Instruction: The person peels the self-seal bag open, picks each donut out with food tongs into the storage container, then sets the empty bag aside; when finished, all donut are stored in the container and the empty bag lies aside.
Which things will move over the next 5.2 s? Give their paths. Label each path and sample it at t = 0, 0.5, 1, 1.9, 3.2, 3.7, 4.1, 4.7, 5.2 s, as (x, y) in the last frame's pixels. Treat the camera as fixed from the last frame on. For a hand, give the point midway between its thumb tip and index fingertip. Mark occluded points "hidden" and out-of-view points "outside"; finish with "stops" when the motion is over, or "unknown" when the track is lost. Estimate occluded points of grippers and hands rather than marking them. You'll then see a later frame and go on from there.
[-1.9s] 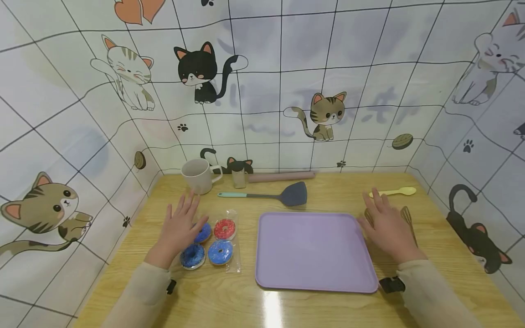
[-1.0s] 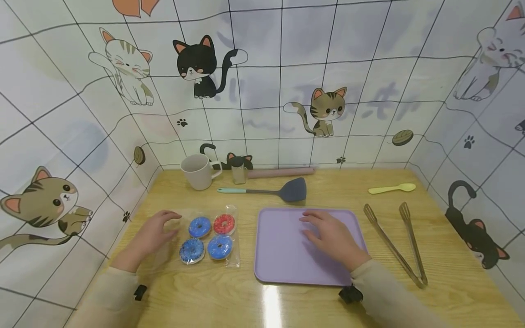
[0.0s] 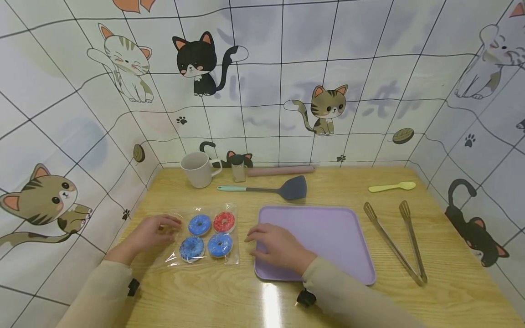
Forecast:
right hand: (252, 248) (234, 259) (234, 261) (236, 259) (246, 254) (240, 242) (234, 238) stops

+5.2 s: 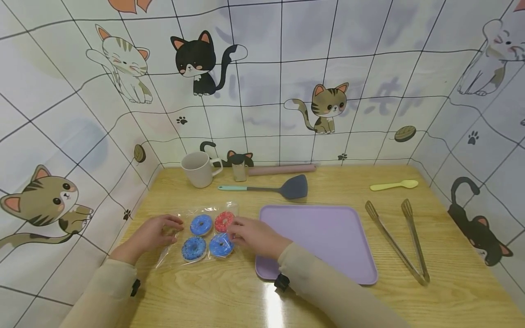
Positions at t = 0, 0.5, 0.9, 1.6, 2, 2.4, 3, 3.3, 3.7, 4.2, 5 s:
right hand: (234, 242) (244, 240) (250, 239) (254, 237) (246, 232) (240, 229) (244, 228) (247, 228) (250, 229) (257, 234) (261, 240)

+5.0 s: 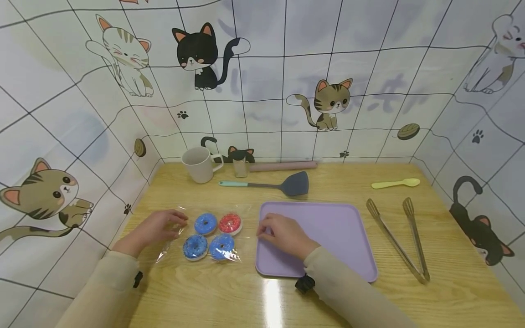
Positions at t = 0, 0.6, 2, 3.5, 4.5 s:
left hand: (186, 230) (186, 230) (197, 224) (192, 221) (192, 220)
right hand: (262, 236) (258, 233) (258, 238) (242, 227) (287, 222)

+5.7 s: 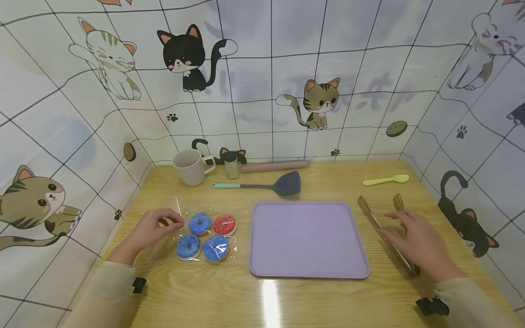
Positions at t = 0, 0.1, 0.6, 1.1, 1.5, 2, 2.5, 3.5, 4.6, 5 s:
metal food tongs: (392, 234) (392, 234) (392, 234) (393, 234) (393, 234) (392, 229) (390, 217) (327, 224) (274, 227) (266, 226)
right hand: (385, 224) (390, 224) (397, 226) (399, 230) (403, 231) (404, 230) (400, 223) (340, 227) (283, 228) (273, 226)

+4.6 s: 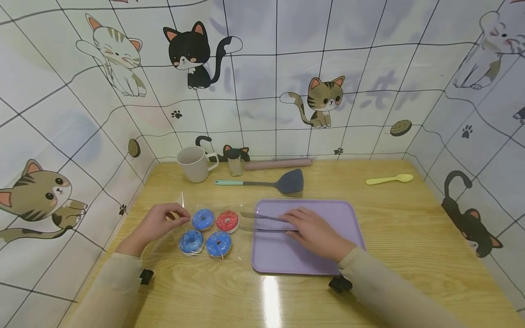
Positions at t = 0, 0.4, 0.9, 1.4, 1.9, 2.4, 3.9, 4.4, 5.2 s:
metal food tongs: (277, 224) (269, 223) (264, 221) (261, 220) (269, 220) (289, 222) (364, 223) (365, 224) (338, 222)
red frosted donut: (227, 220) (227, 220) (227, 220) (226, 219) (234, 219) (254, 219) (326, 213) stops
right hand: (286, 226) (276, 224) (271, 221) (268, 221) (277, 220) (298, 223) (375, 226) (376, 227) (349, 226)

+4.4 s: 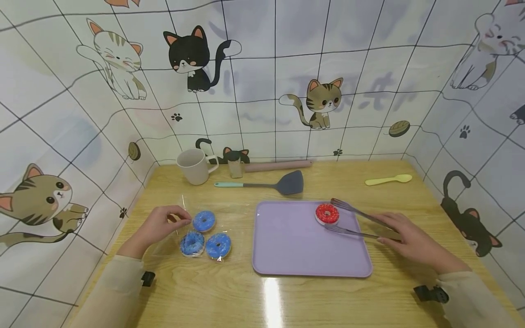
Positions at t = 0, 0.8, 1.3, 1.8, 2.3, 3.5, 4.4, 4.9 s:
metal food tongs: (365, 224) (338, 223) (310, 226) (286, 223) (273, 230) (257, 238) (274, 232) (296, 231)
blue frosted donut: (218, 246) (218, 246) (218, 246) (218, 246) (218, 246) (217, 246) (234, 236) (255, 232)
right hand: (376, 227) (350, 226) (322, 228) (296, 226) (282, 230) (265, 236) (284, 232) (305, 231)

